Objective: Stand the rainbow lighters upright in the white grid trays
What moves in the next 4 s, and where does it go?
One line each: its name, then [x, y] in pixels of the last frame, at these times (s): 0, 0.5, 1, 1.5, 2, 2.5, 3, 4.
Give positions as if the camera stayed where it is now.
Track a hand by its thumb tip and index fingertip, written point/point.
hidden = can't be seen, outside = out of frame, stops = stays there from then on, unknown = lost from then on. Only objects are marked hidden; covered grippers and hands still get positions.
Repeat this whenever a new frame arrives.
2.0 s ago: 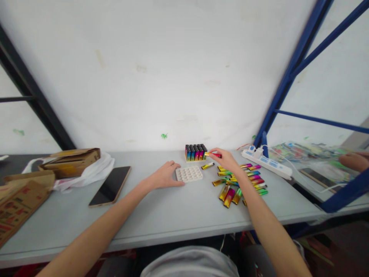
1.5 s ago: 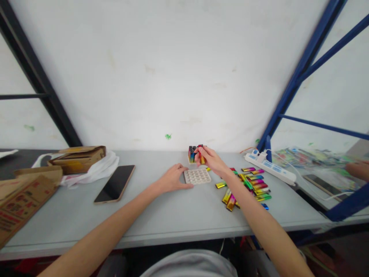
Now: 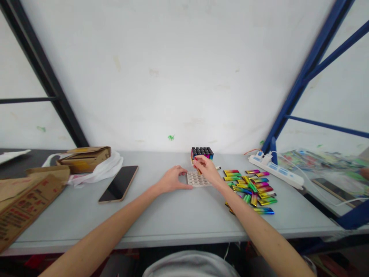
red and gold lighter: [198, 167] [190, 168] stops
gold lighter: [218, 168] [218, 168] [218, 168] [213, 168] [209, 162] [204, 164] [205, 165] [194, 175]
right hand: [193, 161]/[193, 161] [189, 166]/[190, 164] [206, 158]/[203, 157] [215, 170]/[215, 169] [209, 152]/[209, 159] [204, 154]/[207, 167] [203, 157]/[206, 168] [191, 168]/[194, 169]

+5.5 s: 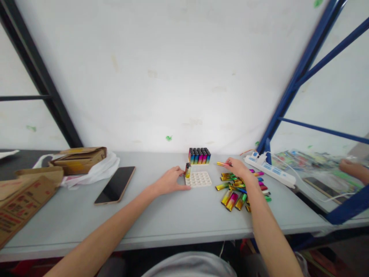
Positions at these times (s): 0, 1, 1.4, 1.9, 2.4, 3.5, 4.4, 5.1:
red and gold lighter: [223, 165] [212, 163] [206, 163] [200, 165] [192, 173] [188, 173] stops
green and gold lighter: [229, 174] [229, 174] [229, 174] [229, 174] [229, 174] [226, 172] [200, 165] [203, 165]

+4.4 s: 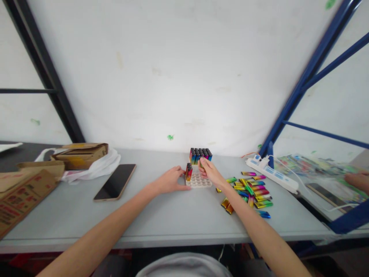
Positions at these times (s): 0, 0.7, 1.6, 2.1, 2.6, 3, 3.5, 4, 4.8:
green and gold lighter: [201, 165] [204, 166] [199, 172] [191, 178] stops
green and gold lighter: [231, 180] [231, 180] [231, 180] [231, 180] [231, 180] [225, 170] [207, 159] [205, 166] [209, 165]
right hand: [200, 157]/[199, 166] [198, 163]/[204, 172] [193, 168]/[197, 174] [188, 180]/[191, 179] [228, 176]/[220, 172] [222, 173]/[222, 172] [204, 150]/[201, 159] [200, 157]/[197, 161] [201, 162]/[206, 170]

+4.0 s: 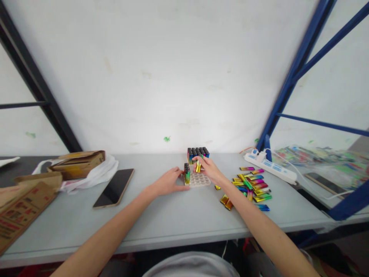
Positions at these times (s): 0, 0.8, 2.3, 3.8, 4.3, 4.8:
green and gold lighter: [199, 165] [204, 164] [190, 180] [184, 180] stops
blue and gold lighter: hidden hidden hidden [229, 178] [197, 163] [196, 168]
right hand: [196, 156]/[194, 161] [198, 162]/[203, 169] [186, 178]/[193, 183] [229, 178]/[228, 181] [190, 161]/[198, 164] [192, 159]/[195, 170]

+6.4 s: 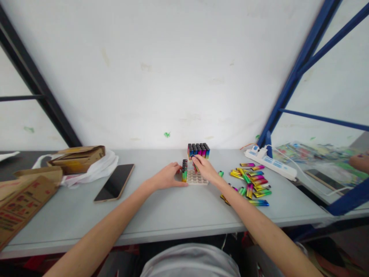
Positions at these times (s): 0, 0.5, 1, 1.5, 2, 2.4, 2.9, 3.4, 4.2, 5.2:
pink and gold lighter: [236, 175] [236, 175] [236, 174] [236, 174] [210, 149] [204, 148] [200, 157] [201, 164] [201, 162] [193, 171]
right hand: [190, 157]/[189, 161] [191, 162]/[190, 160] [200, 166]/[196, 161] [237, 176]/[233, 174] [213, 143]/[215, 149] [204, 149]/[207, 145] [199, 149]/[201, 160] [197, 160]/[203, 169] [194, 160]/[198, 165] [191, 172]/[195, 175]

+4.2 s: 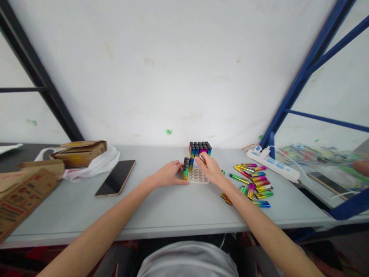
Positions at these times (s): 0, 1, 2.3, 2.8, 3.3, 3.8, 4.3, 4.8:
pink and gold lighter: [202, 160] [194, 169] [191, 167] [191, 167] [191, 167] [191, 167] hidden hidden
green and gold lighter: [223, 173] [223, 173] [212, 153] [210, 160] [207, 161] [202, 167] [193, 168] [192, 169]
right hand: [196, 158]/[199, 163] [192, 170]/[196, 173] [208, 153]/[209, 157] [205, 158]/[210, 165] [201, 160]/[207, 166] [196, 159]/[201, 166] [192, 167]/[193, 170] [191, 170]/[194, 172]

